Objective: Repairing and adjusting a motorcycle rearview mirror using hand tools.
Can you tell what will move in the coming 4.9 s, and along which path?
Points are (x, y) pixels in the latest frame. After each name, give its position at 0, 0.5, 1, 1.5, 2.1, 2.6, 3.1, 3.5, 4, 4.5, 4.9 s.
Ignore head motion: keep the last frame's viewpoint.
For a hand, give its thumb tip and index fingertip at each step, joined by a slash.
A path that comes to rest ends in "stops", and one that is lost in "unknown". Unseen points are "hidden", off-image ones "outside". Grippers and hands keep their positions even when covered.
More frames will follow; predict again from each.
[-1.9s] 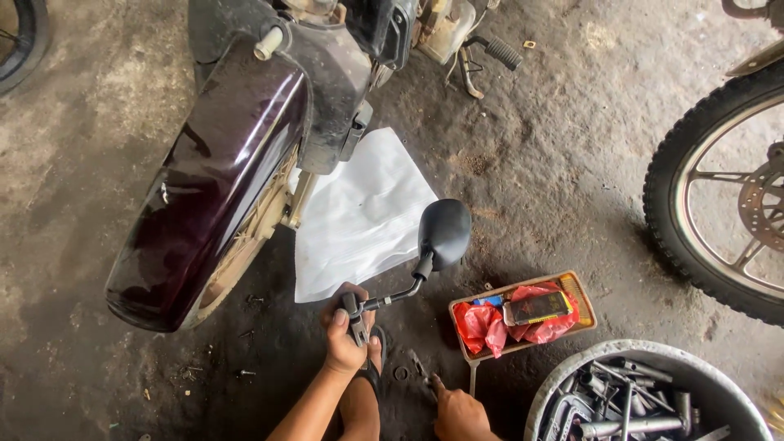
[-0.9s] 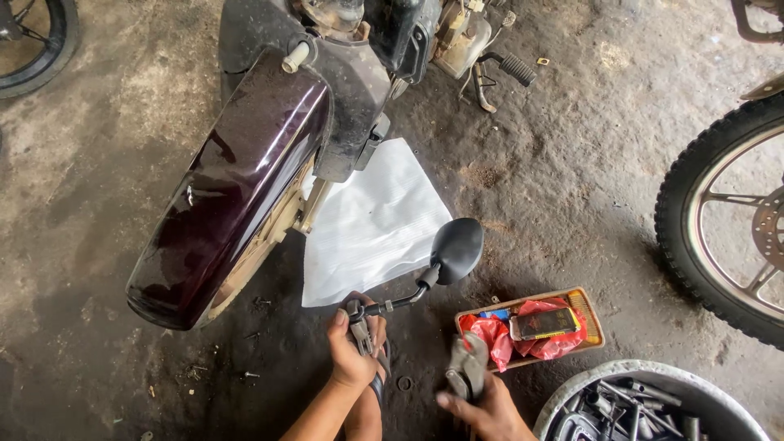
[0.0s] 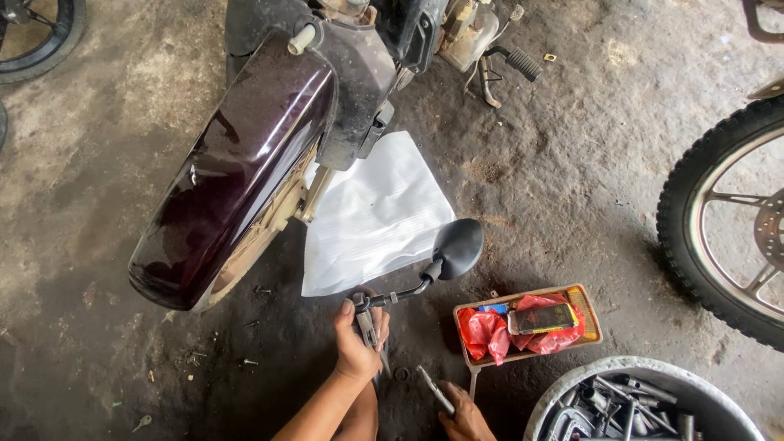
black rearview mirror with stem: (453, 254) (470, 267) (483, 275) (487, 276) (489, 274) (492, 271) (500, 281) (502, 286) (514, 283) (525, 279) (523, 247)
adjustable wrench: (368, 330) (378, 336) (390, 342) (394, 343) (404, 345) (408, 344) (405, 334) (407, 334) (412, 336) (416, 351) (422, 366)
locking pliers: (441, 396) (450, 347) (455, 344) (458, 345) (463, 343) (468, 343) (465, 343) (466, 345) (471, 343) (471, 346) (496, 327)
left hand: (346, 303)/(375, 301) (360, 308)/(387, 310) (375, 314)/(401, 320) (379, 314)/(404, 319) (387, 316)/(412, 321) (390, 317)/(415, 317) (387, 304)/(414, 308) (393, 303)/(418, 307) (394, 302)/(424, 324) (390, 301)/(424, 333) (401, 302)/(431, 343)
right hand: (446, 415)/(444, 379) (437, 367)/(439, 333) (441, 358)/(446, 335) (442, 359)/(448, 336) (443, 350)/(450, 352) (446, 346)/(450, 342) (447, 353)/(456, 332) (448, 356)/(459, 333) (458, 354)/(463, 342) (465, 354)/(473, 339) (506, 339)/(504, 304)

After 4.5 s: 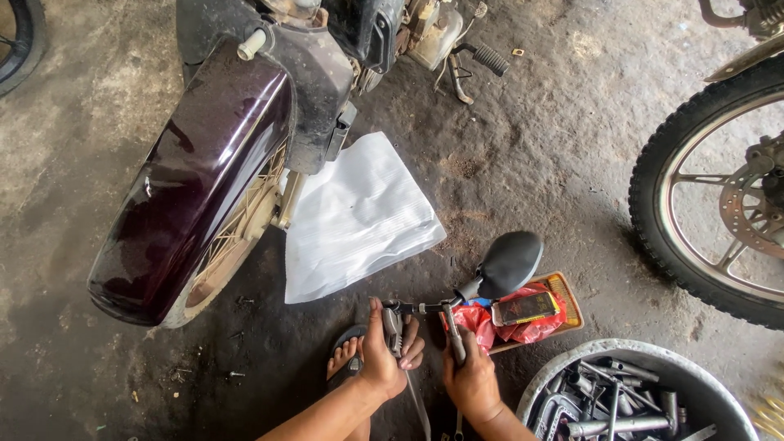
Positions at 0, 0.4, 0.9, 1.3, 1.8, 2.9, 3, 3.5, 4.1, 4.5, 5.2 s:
black rearview mirror with stem: (503, 269) (499, 238) (481, 303) (558, 423) (506, 388) (399, 297) (400, 296) (458, 257) (483, 211) (448, 268) (495, 398)
adjustable wrench: (399, 349) (406, 363) (411, 393) (440, 365) (387, 329) (341, 311) (340, 310) (366, 297) (397, 353) (412, 378) (374, 323)
locking pliers: (456, 339) (479, 319) (512, 349) (535, 340) (516, 340) (449, 342) (449, 341) (425, 322) (472, 301) (502, 320) (507, 348)
left hand: (371, 301)/(407, 330) (382, 301)/(414, 339) (427, 323)/(429, 382) (444, 325)/(452, 377) (455, 366)/(431, 336) (373, 307)/(367, 287) (371, 307)/(367, 285) (341, 281)/(375, 286) (366, 287)/(402, 323) (414, 308)/(424, 366) (454, 396)/(433, 348)
right hand: (451, 348)/(458, 333) (490, 330)/(485, 296) (524, 319)/(511, 301) (536, 303)/(535, 298) (569, 356)/(560, 338) (450, 378)/(435, 343) (443, 380)/(434, 342) (416, 353)/(432, 316) (485, 289)/(473, 263) (527, 297)/(487, 291) (536, 347)/(543, 330)

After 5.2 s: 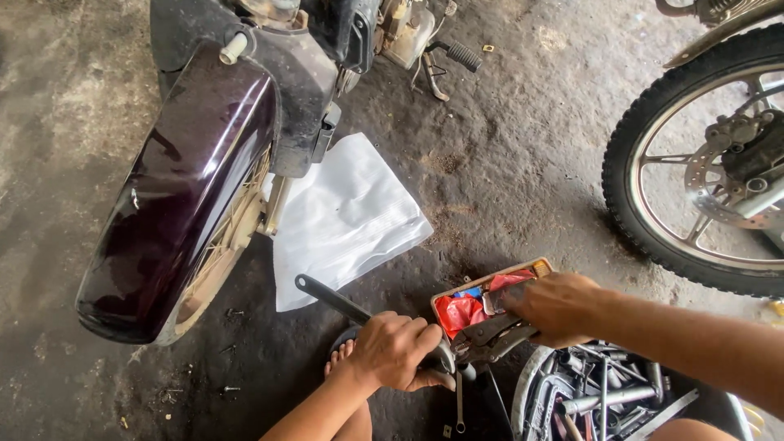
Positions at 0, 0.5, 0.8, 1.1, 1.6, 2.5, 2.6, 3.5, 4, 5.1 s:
black rearview mirror with stem: (492, 382) (437, 321) (407, 343) (405, 327) (389, 278) (456, 217) (446, 207) (504, 417) (514, 381) (430, 383)
adjustable wrench: (370, 321) (332, 313) (325, 299) (323, 304) (342, 297) (381, 322) (386, 332) (391, 337) (373, 324) (342, 308)
locking pliers: (500, 333) (469, 280) (439, 299) (450, 322) (418, 326) (418, 295) (422, 287) (495, 344) (475, 316) (461, 357)
left hand: (454, 384)/(430, 340) (412, 297)/(388, 277) (370, 271)/(356, 271) (371, 303)/(360, 283) (352, 273)/(360, 279) (328, 274)/(374, 291) (329, 277)/(375, 296) (441, 368)/(432, 349) (446, 374)/(423, 337) (387, 345)/(376, 312)
right hand: (527, 330)/(533, 312) (491, 282)/(501, 272) (450, 314)/(468, 293) (456, 350)/(449, 345) (408, 364)/(411, 350) (425, 314)/(433, 276) (431, 303)/(433, 264) (499, 315)/(489, 302) (499, 293)/(500, 285) (473, 378)/(465, 361)

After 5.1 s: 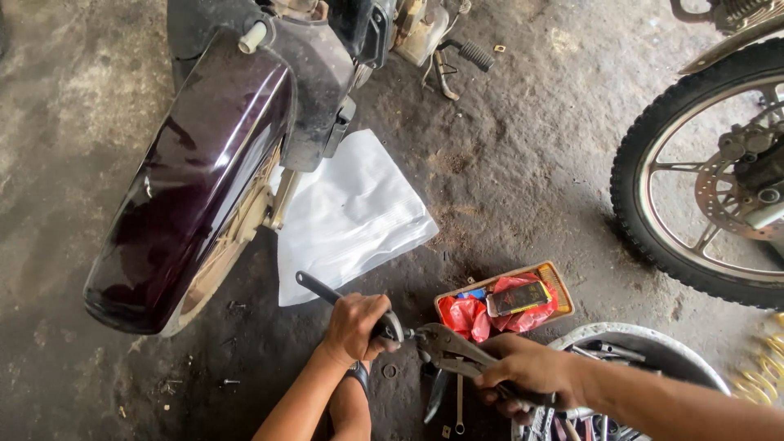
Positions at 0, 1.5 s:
black rearview mirror with stem: (436, 386) (421, 312)
locking pliers: (468, 360) (395, 332)
left hand: (394, 346)/(383, 311) (327, 306)/(344, 292)
right hand: (480, 382)/(472, 364) (388, 363)/(398, 329)

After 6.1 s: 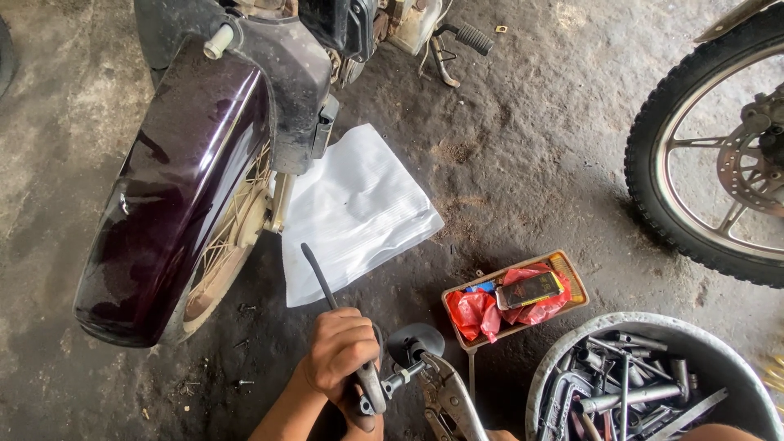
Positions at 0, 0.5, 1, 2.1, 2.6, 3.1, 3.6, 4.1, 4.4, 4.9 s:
black rearview mirror with stem: (414, 347) (412, 347) (412, 360) (491, 387) (508, 406) (497, 311) (489, 239) (394, 306) (424, 403) (516, 270)
adjustable wrench: (343, 325) (341, 324) (341, 314) (399, 327) (370, 335) (401, 379) (378, 332) (333, 309) (345, 323) (394, 355)
locking pliers: hidden hidden (459, 396) (512, 316) (485, 311) (467, 393) (442, 328) (437, 351) (475, 365) (454, 313)
left hand: (364, 413)/(372, 354) (379, 377)/(372, 350) (395, 383)/(382, 340) (404, 316)/(406, 326) (414, 347)/(407, 334) outside/(433, 407) (356, 300)/(384, 332) (364, 301)/(358, 293) (406, 378)/(381, 348) (372, 320)/(403, 350)

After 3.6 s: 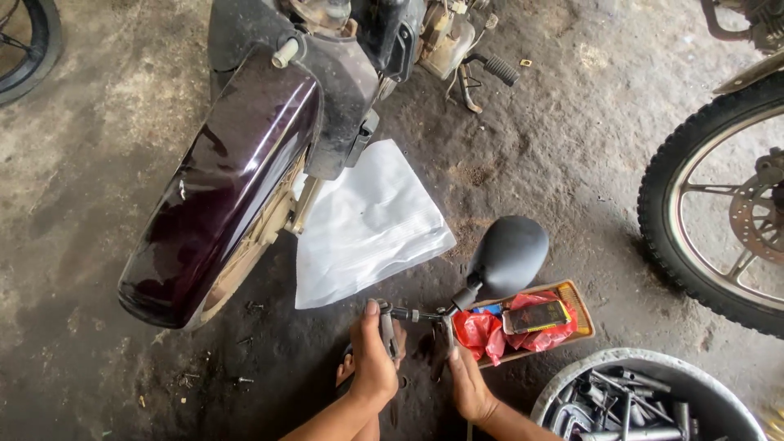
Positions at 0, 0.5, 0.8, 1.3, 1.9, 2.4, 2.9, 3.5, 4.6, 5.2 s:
black rearview mirror with stem: (502, 261) (404, 317) (426, 415) (527, 292) (426, 413) (415, 268) (467, 417) (402, 386) (408, 355) (451, 397)
adjustable wrench: (388, 339) (346, 312) (357, 327) (400, 364) (347, 321) (376, 296) (366, 337) (334, 308) (334, 316) (388, 361)
locking pliers: (446, 344) (441, 366) (478, 384) (462, 329) (461, 349) (441, 333) (456, 334) (457, 365) (457, 361) (465, 390)
left hand: (371, 305)/(394, 340) (378, 307)/(371, 299) (412, 388)/(389, 355) (382, 327)/(409, 361) (400, 364)/(382, 341) (364, 284)/(379, 297) (390, 356)/(387, 343) (391, 348)/(375, 331) (382, 351)/(377, 332) (393, 349)/(417, 365)
right hand: (454, 353)/(442, 337) (439, 353)/(437, 383) (505, 411)/(495, 382) (450, 331)/(452, 313) (486, 360)/(474, 338) (431, 341)/(435, 330) (475, 316)/(463, 302) (463, 387)/(458, 364) (456, 383)/(457, 370) (476, 426)/(457, 379)

